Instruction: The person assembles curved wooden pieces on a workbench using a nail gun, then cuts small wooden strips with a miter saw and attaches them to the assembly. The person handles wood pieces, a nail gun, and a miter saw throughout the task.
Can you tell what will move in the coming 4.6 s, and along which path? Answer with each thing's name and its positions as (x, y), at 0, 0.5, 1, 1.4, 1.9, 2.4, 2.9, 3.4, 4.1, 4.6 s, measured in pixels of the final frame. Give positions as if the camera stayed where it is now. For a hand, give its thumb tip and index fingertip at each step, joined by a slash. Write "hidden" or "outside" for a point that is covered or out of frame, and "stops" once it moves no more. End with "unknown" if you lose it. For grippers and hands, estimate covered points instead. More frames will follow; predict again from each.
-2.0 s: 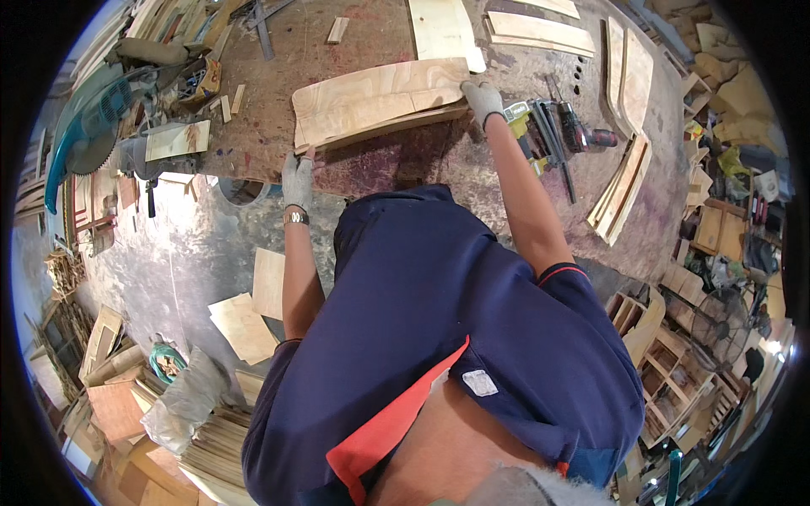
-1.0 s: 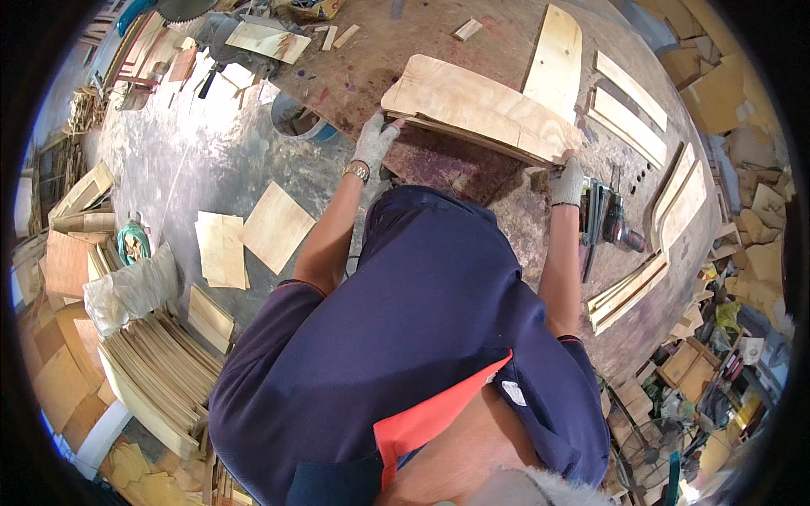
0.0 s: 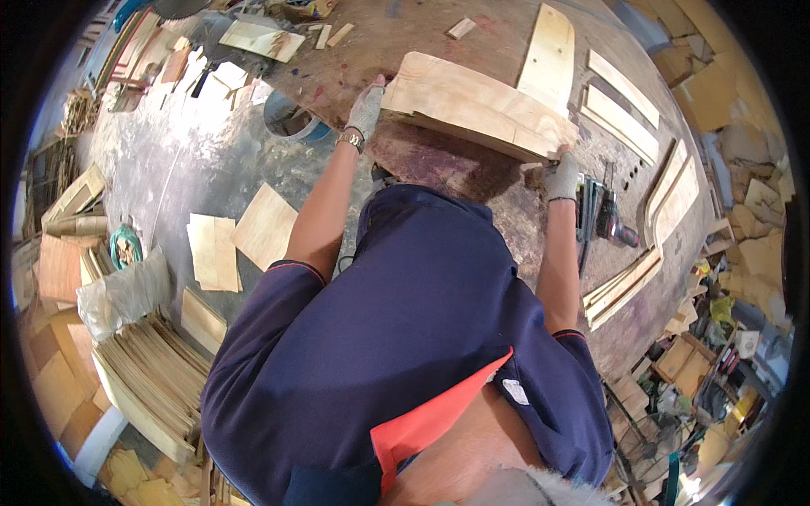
left hand: (381, 82)/(381, 88) (385, 79)/(379, 80) (384, 77)/(385, 83) stops
right hand: (565, 143)/(560, 142) (555, 147)/(548, 147) (545, 149)/(544, 143) (545, 150)/(544, 147) (550, 152)/(548, 146) stops

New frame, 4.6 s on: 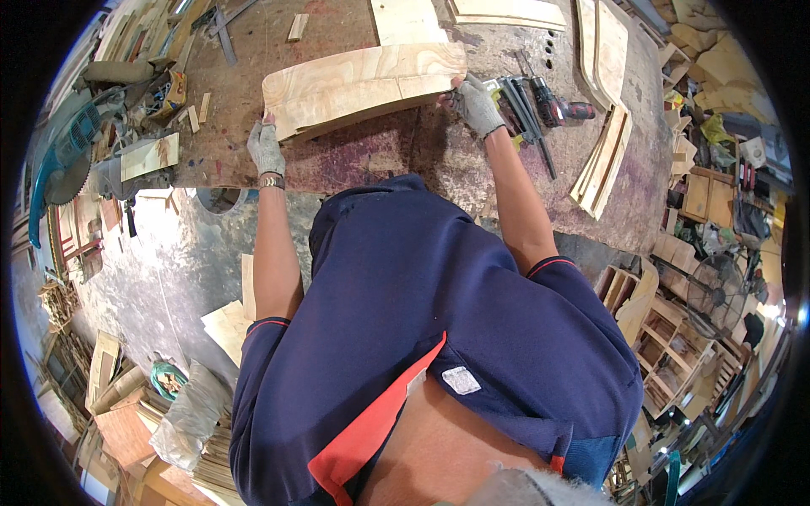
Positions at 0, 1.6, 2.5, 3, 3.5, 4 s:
yellow nail gun: (510, 109) (478, 107) (462, 106) (458, 106) (462, 105) (454, 107)
right hand: (453, 76)/(448, 77) (475, 102)/(479, 85) (458, 104)/(466, 84) (452, 104)/(460, 87) (458, 102)/(465, 86) (450, 106)/(456, 91)

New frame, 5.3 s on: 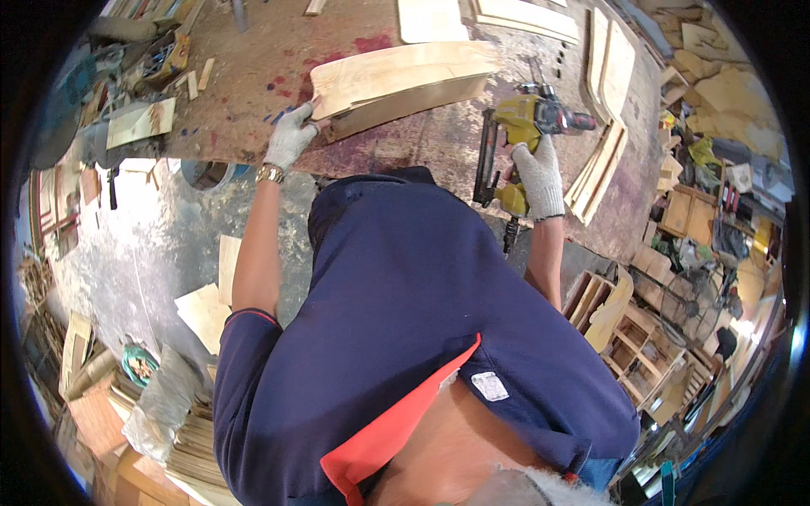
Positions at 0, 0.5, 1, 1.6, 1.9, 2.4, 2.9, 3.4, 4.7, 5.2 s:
wide curved plywood assembly: (405, 78) (412, 88) (410, 85) (413, 85) (414, 86) (414, 83) (410, 78) (442, 65) (443, 69) (427, 80)
yellow nail gun: (514, 145) (493, 129) (481, 125) (478, 121) (463, 128) (448, 129) (438, 129) (431, 134) (413, 136) (452, 144)
left hand: (329, 124)/(318, 98) (325, 148)/(329, 125) (331, 147)/(332, 118) (334, 149)/(333, 120) (334, 149)/(333, 120) (325, 150)/(335, 122) (328, 146)/(341, 120) (363, 132)/(374, 104) (379, 140)/(371, 113) (359, 151)/(347, 112)
right hand: (513, 145)/(520, 132) (497, 132)/(499, 110) (484, 127)/(486, 108) (479, 125)/(483, 104) (465, 133)/(470, 111) (450, 141)/(451, 116) (439, 137)/(448, 111) (433, 143)/(438, 117) (419, 146)/(422, 116) (457, 156)/(467, 132)

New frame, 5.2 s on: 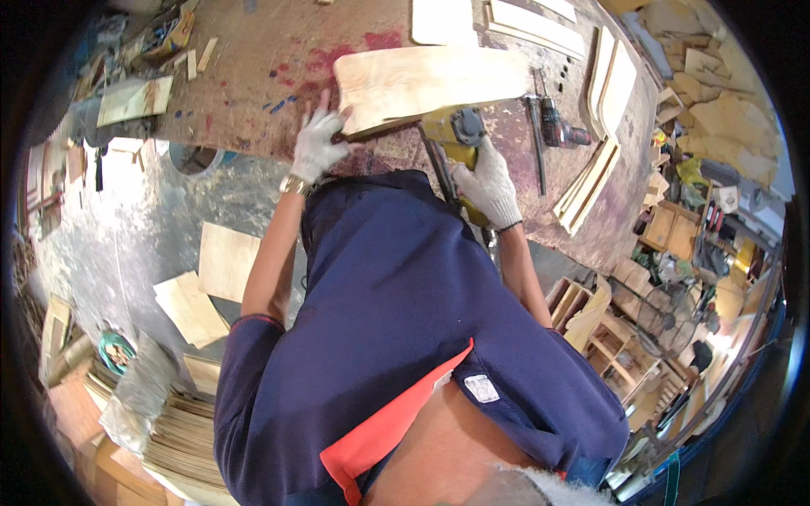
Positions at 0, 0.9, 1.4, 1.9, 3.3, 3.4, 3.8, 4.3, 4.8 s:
wide curved plywood assembly: (433, 82) (376, 91) (294, 35) (305, 65) (318, 55) (312, 57) (310, 45) (314, 42) (317, 48)
yellow nail gun: (453, 149) (519, 165) stops
narrow plywood strip: (591, 185) (591, 185) (587, 184) (615, 172) (367, 84) (359, 86) (372, 84) (363, 83) (350, 76)
left hand: (356, 147)/(348, 106) (364, 69)/(341, 71) (265, 37)/(266, 40) (315, 73)/(323, 74) (284, 88)/(286, 102) (290, 92)/(287, 97) (334, 119)/(322, 84) (304, 104)/(300, 92) (291, 111)/(293, 98)
right hand: (457, 161)/(468, 138) (519, 185)/(539, 185) (560, 218)/(565, 224) (594, 212)/(585, 205) (439, 40)/(434, 45) (419, 38)/(411, 39) (413, 32)/(408, 36) (420, 30)/(412, 38) (420, 33)/(415, 35)

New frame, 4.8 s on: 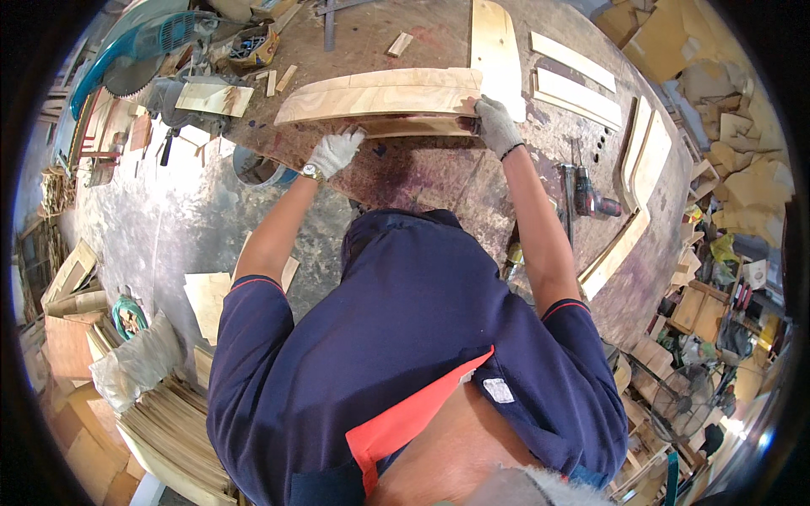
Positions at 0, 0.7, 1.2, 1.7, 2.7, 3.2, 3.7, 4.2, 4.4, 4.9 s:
wide curved plywood assembly: (382, 96) (415, 117) (414, 121) (417, 128) (432, 125) (434, 123) (434, 123) (435, 123) (434, 123) (429, 118)
narrow plywood strip: (408, 126) (413, 149) (408, 152) (411, 163) (432, 153) (435, 152) (436, 152) (436, 152) (435, 152) (455, 158)
left hand: (351, 148)/(355, 137) (338, 147)/(327, 140) (339, 146)/(322, 143) (324, 157)/(318, 152) (325, 137)/(324, 143) (323, 135)/(320, 145) (323, 136)/(318, 141) (323, 135)/(318, 142) (322, 135)/(317, 139) (443, 152)/(440, 138)
right hand: (472, 96)/(468, 97) (508, 123)/(502, 120) (511, 131)/(502, 143) (509, 148)/(499, 150) (516, 149)/(517, 151) stops

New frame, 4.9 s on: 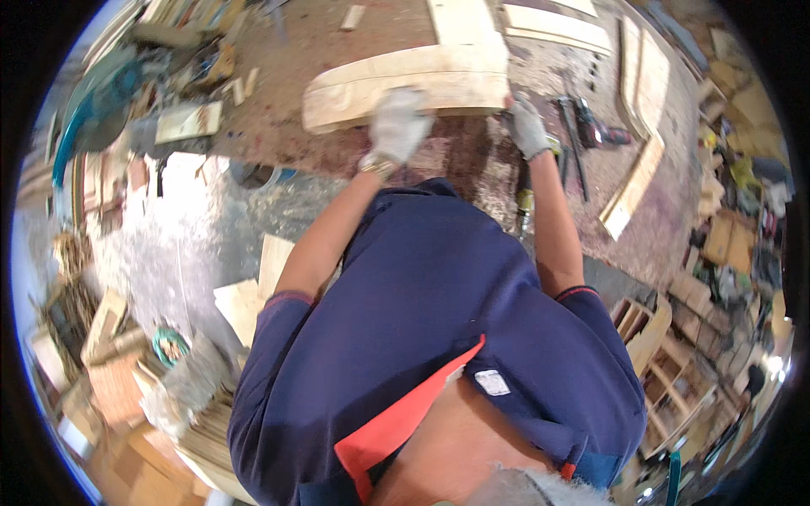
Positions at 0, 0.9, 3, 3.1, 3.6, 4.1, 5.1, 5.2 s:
wide curved plywood assembly: (402, 81) (406, 86) (406, 91) (407, 91) (405, 85) (433, 87) (451, 90) (452, 89)
yellow nail gun: (532, 180) (532, 180) (528, 127) (528, 127) (533, 152) (524, 191) (551, 125) (548, 123)
narrow plywood strip: (437, 114) (402, 115) (406, 122) (406, 122) (399, 119) (432, 119) (452, 122) (453, 121)
left hand: (424, 111)/(417, 98) (475, 109)/(471, 87) (476, 111)/(478, 92) (476, 111)/(478, 94) (474, 121)/(469, 87) (347, 138)/(335, 130) (375, 140)/(361, 113) (375, 139)/(361, 111)
right hand: (507, 94)/(501, 95) (503, 94)/(499, 91) (528, 129)/(536, 111) (525, 128)/(536, 111) (531, 154)/(543, 142) (512, 195)/(533, 185) (553, 121)/(555, 106) (549, 116)/(554, 101)

